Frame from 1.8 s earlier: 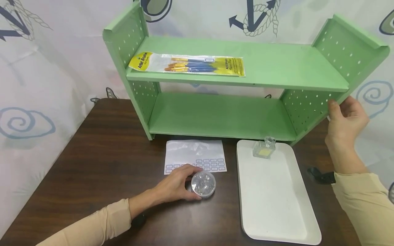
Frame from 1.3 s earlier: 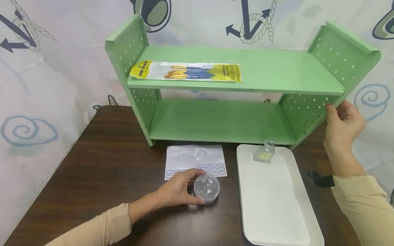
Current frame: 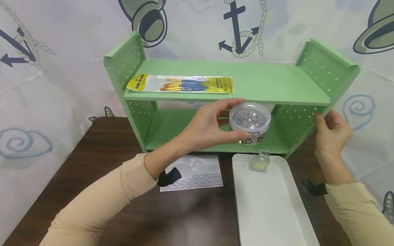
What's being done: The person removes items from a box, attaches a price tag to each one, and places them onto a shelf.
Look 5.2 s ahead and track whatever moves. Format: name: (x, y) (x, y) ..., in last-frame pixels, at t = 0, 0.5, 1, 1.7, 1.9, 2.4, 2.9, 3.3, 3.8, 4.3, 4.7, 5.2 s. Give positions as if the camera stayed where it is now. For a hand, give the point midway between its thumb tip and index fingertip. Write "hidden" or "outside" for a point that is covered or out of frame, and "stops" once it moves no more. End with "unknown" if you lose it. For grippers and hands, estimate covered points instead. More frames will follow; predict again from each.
round clear jar of metal pins: (249, 123) (268, 86) (269, 82) (270, 84) (270, 85) (270, 85) (269, 84) stops
left hand: (240, 119) (259, 80) (262, 73) (263, 75) (262, 74) (263, 76) (261, 75) (260, 75) (258, 86) (234, 138) (234, 153) (242, 155)
right hand: (312, 110) (312, 111) (312, 110) (313, 111) (313, 110) (312, 110) (312, 111) (312, 111) (313, 114) (315, 133) (298, 157) (286, 171)

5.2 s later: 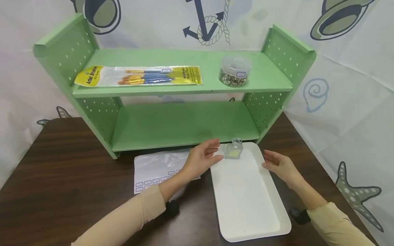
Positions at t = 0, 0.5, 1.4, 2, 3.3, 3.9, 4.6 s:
small square glass bottle: (233, 149) (233, 149) (234, 149) (234, 149) (205, 164) (175, 191) (173, 196)
left hand: (216, 147) (222, 143) (230, 141) (231, 142) (198, 159) (167, 186) (165, 193)

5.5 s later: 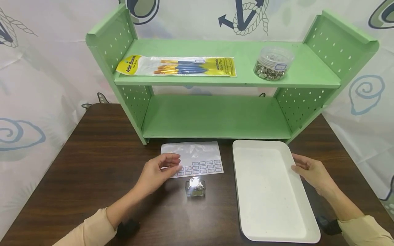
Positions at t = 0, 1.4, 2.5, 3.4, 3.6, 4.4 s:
left hand: (175, 163) (158, 150) (158, 151) (157, 150) (156, 149) (160, 147)
right hand: (285, 162) (288, 152) (214, 148) (211, 149) (211, 150) (215, 146)

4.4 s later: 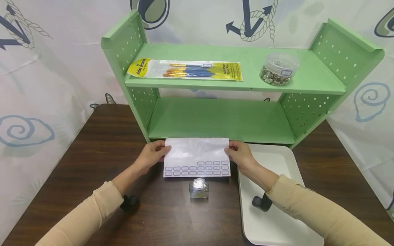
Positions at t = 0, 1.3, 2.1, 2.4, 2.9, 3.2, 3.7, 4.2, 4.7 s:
white sheet of price labels: (197, 157) (204, 136) (207, 140) (207, 142) stops
small blue-bordered price sticker: (201, 163) (211, 141) (214, 144) stops
left hand: (165, 148) (170, 136) (173, 139) stops
right hand: (220, 148) (207, 141) (207, 146) (206, 147) (207, 148) stops

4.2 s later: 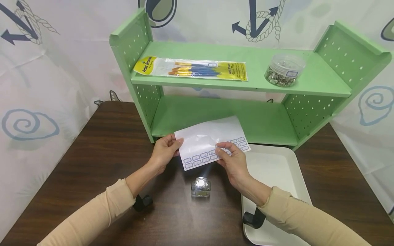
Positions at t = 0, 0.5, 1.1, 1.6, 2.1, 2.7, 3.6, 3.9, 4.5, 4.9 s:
white sheet of price labels: (212, 142) (212, 142) (195, 143) (194, 161) stops
small blue-bordered price sticker: (218, 146) (217, 146) (228, 146) (229, 142) (225, 142) (213, 143) (213, 148) (212, 149) (208, 173) (205, 190)
left hand: (178, 140) (178, 140) (162, 141) (164, 150) (163, 145) (203, 145) (204, 149) (204, 152) (199, 172) (195, 190)
right hand: (211, 148) (212, 148) (224, 146) (226, 144) (221, 143) (212, 144) (212, 144) (210, 149) (208, 173) (204, 190)

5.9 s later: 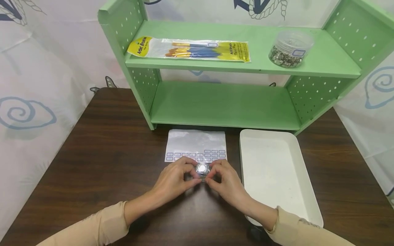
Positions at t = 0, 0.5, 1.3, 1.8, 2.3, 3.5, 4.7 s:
right hand: (203, 181) (201, 180) (202, 179) (203, 175) (201, 173) (201, 174) (348, 92)

